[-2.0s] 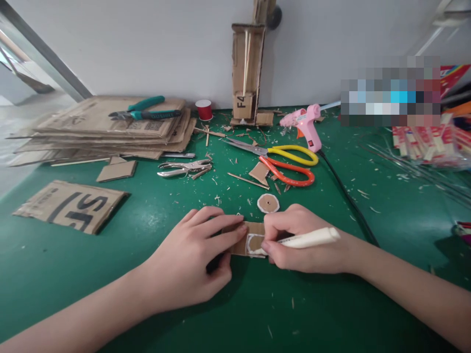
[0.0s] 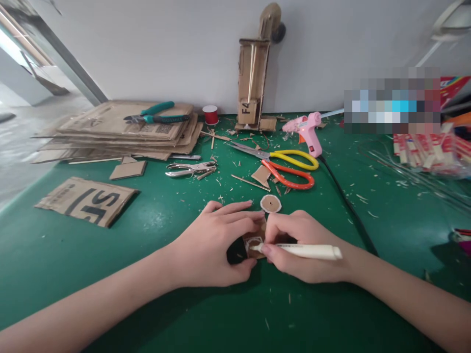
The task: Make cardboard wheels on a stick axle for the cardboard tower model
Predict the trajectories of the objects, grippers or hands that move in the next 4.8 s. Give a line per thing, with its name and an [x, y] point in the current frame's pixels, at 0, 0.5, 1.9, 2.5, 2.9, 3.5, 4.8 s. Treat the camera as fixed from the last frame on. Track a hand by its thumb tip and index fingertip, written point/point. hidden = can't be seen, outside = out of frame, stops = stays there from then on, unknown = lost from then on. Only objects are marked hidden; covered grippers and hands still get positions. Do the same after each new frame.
small cardboard piece with white circle: [255, 240] [254, 234] [256, 236] [259, 239] [262, 243] [247, 259] [249, 214]
white marker pen: [300, 251] [295, 249] [295, 244] [301, 237] [315, 230] [319, 221] [298, 213]
left hand: [249, 260]/[261, 242] [249, 258]/[255, 242] [239, 256]/[260, 244] [236, 255]/[264, 245] [233, 253]/[258, 227] [237, 264]/[251, 242] [239, 222]/[252, 210]
right hand: [266, 251]/[274, 252] [263, 253]/[271, 255] [263, 252]/[274, 256] [264, 242]/[279, 246] [274, 233]/[291, 240] [277, 213]/[280, 213] [265, 215]/[272, 216]

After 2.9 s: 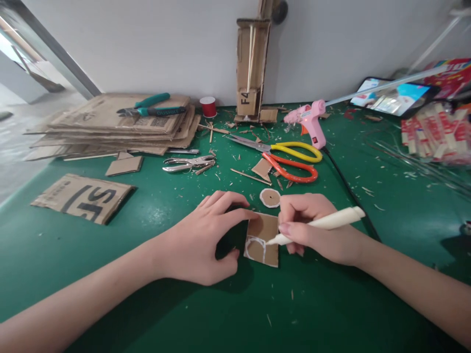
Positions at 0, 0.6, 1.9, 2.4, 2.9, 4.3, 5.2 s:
small cardboard piece with white circle: [262, 239] [247, 255] [249, 209] stops
white marker pen: [320, 225] [324, 215] [301, 207] [301, 208] [303, 208] [302, 207] [306, 208]
left hand: [232, 249]/[258, 222] [235, 261]/[251, 238] [238, 218]/[251, 205] stops
right hand: [275, 228]/[293, 236] [278, 207]/[282, 207] [265, 209]/[272, 210] [265, 210]/[274, 211] [268, 211]/[278, 212] [267, 210]/[275, 211] [272, 215]/[283, 217]

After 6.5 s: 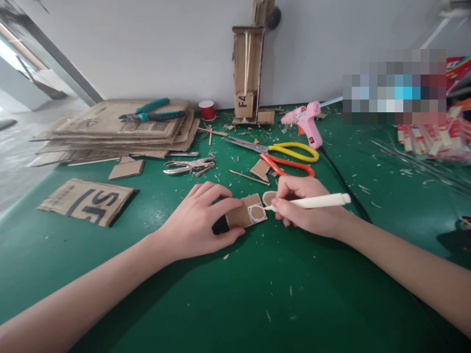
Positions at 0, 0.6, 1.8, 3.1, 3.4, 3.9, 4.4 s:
white marker pen: [310, 202] [310, 216] [300, 223] [308, 223] [313, 217] [311, 225] [307, 227]
right hand: [271, 202]/[283, 206] [272, 211]/[280, 214] [267, 218]/[271, 218] [274, 223]/[280, 226] [279, 214]/[287, 220] [276, 222]/[283, 225] [273, 226]/[280, 229]

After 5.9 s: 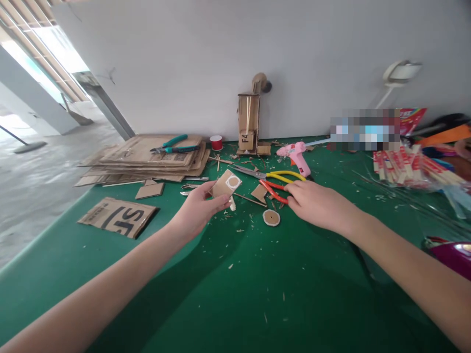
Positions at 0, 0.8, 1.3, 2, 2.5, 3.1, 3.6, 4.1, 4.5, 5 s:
small cardboard piece with white circle: [227, 184] [225, 162] [229, 156] [236, 162] [236, 165] [235, 166] [236, 167] [233, 159] stops
scissors with orange and yellow handles: [269, 180] [284, 168] [286, 182] [281, 189] [278, 191] [276, 191] [279, 188] [283, 191] stops
left hand: [233, 196]/[232, 185] [237, 175]/[230, 168] [249, 168]/[239, 160] [255, 173]/[245, 163] [255, 175]/[246, 169] [253, 175]/[244, 170] [251, 178]/[241, 171] [247, 172]/[241, 162] stops
right hand: [292, 195]/[289, 198] [282, 190]/[281, 188] [288, 206]/[279, 202] [279, 219]/[273, 207] [275, 216]/[277, 210] [272, 211]/[275, 209] [273, 206]/[282, 211] [284, 213]/[274, 213] stops

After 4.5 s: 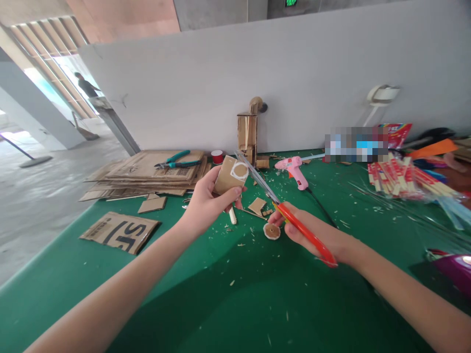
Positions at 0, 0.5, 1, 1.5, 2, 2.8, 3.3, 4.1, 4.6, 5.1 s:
left hand: [244, 189]/[239, 176] [245, 190]/[241, 177] [246, 192]/[243, 178] [246, 193]/[242, 178] [238, 185]/[231, 171] [235, 180]/[230, 170] [235, 178]/[231, 166] [233, 180]/[229, 165] [234, 181]/[226, 168] [227, 172]/[225, 177]
right hand: [281, 228]/[272, 225] [279, 229]/[272, 225] [275, 226]/[277, 228] [274, 222]/[288, 228] [283, 223]/[280, 227] [283, 226]/[278, 226] [280, 226]/[278, 228] [274, 220]/[289, 232] [273, 221]/[293, 230] [282, 228]/[281, 227]

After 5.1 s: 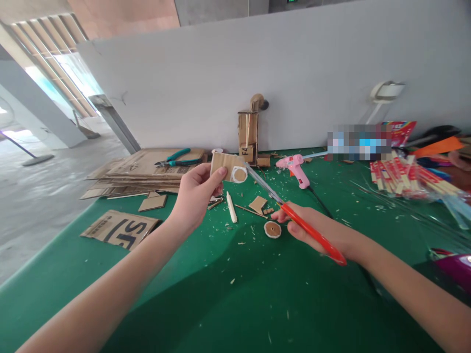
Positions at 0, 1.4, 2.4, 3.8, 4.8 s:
left hand: [227, 170]/[225, 175] [229, 171]/[228, 181] [229, 173]/[228, 179] [239, 182]/[238, 182] [237, 180]/[235, 180]
right hand: [283, 227]/[281, 225] [276, 223]/[284, 231] [272, 220]/[294, 230] [272, 228]/[274, 226] [274, 228]/[277, 230]

